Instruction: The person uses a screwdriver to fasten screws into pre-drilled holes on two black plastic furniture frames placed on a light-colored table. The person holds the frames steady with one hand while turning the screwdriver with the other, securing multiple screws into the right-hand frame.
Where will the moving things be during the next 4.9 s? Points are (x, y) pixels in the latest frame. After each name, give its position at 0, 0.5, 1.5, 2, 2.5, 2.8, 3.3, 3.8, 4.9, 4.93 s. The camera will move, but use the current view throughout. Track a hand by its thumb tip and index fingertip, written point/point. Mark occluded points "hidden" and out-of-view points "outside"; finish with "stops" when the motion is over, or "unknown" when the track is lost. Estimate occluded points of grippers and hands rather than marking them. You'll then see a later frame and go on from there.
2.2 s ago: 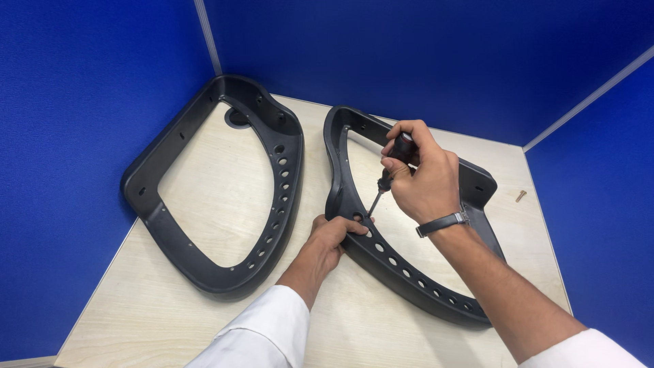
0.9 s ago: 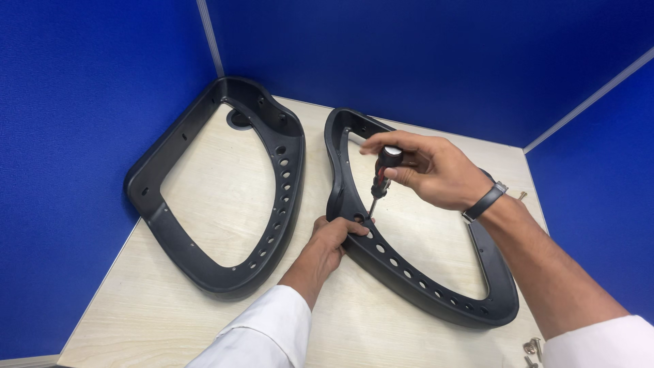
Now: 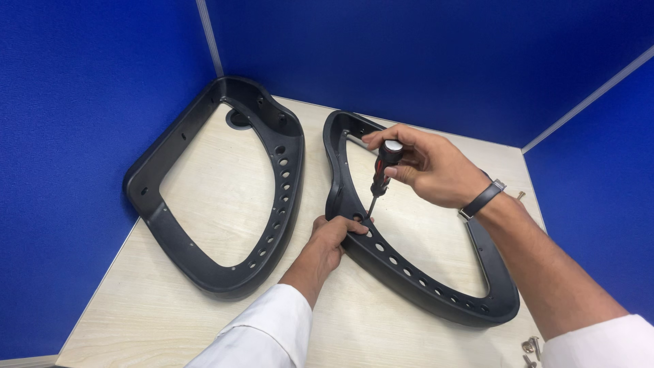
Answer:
right hand: (392, 175)/(372, 149) (394, 170)/(385, 155) (391, 163)/(382, 149) (387, 167)/(373, 136) (385, 163)/(387, 144) (390, 165)/(375, 129) (386, 165)/(384, 142) (391, 167)/(375, 145) (389, 168)/(387, 146) (389, 169)/(386, 145)

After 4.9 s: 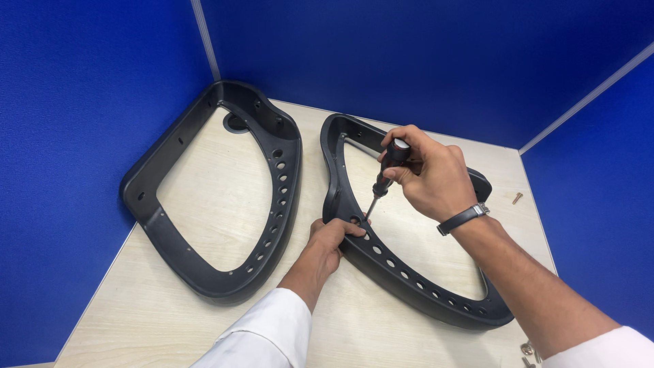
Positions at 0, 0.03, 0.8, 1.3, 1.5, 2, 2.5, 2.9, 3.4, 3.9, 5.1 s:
right hand: (386, 171)/(384, 148) (386, 171)/(383, 147) (397, 165)/(391, 144) (397, 173)/(375, 140) (394, 170)/(383, 151) (392, 172)/(384, 132) (385, 171)/(386, 148) (388, 175)/(368, 141) (389, 171)/(396, 143) (400, 169)/(388, 147) (395, 167)/(396, 128)

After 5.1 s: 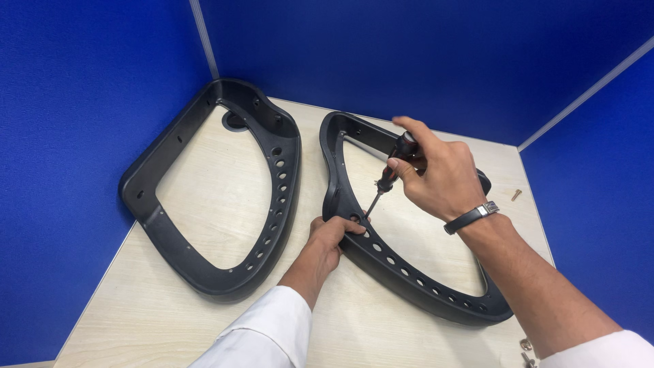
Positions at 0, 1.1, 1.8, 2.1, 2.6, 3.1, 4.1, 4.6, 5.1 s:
black and red screwdriver: (389, 175) (386, 177) (385, 177) (390, 175) (388, 176) (390, 175) (451, 171) (398, 181) (394, 185)
right hand: (395, 166)/(396, 126) (395, 169)/(387, 147) (390, 169)/(381, 131) (400, 166)/(398, 143) (389, 162)/(401, 142) (390, 155)/(413, 146) (484, 118)/(486, 106) (386, 191)/(392, 183) (382, 195)/(387, 192)

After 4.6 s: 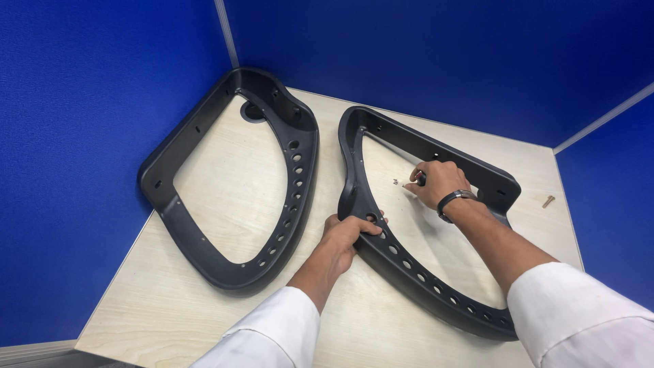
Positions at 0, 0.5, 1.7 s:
black and red screwdriver: (421, 179) (416, 184) (439, 203)
left hand: (377, 230)/(373, 219) (382, 231)/(368, 222) (386, 229)/(357, 223)
right hand: (407, 189)/(414, 181) (403, 193)/(408, 190) (433, 213)/(435, 210)

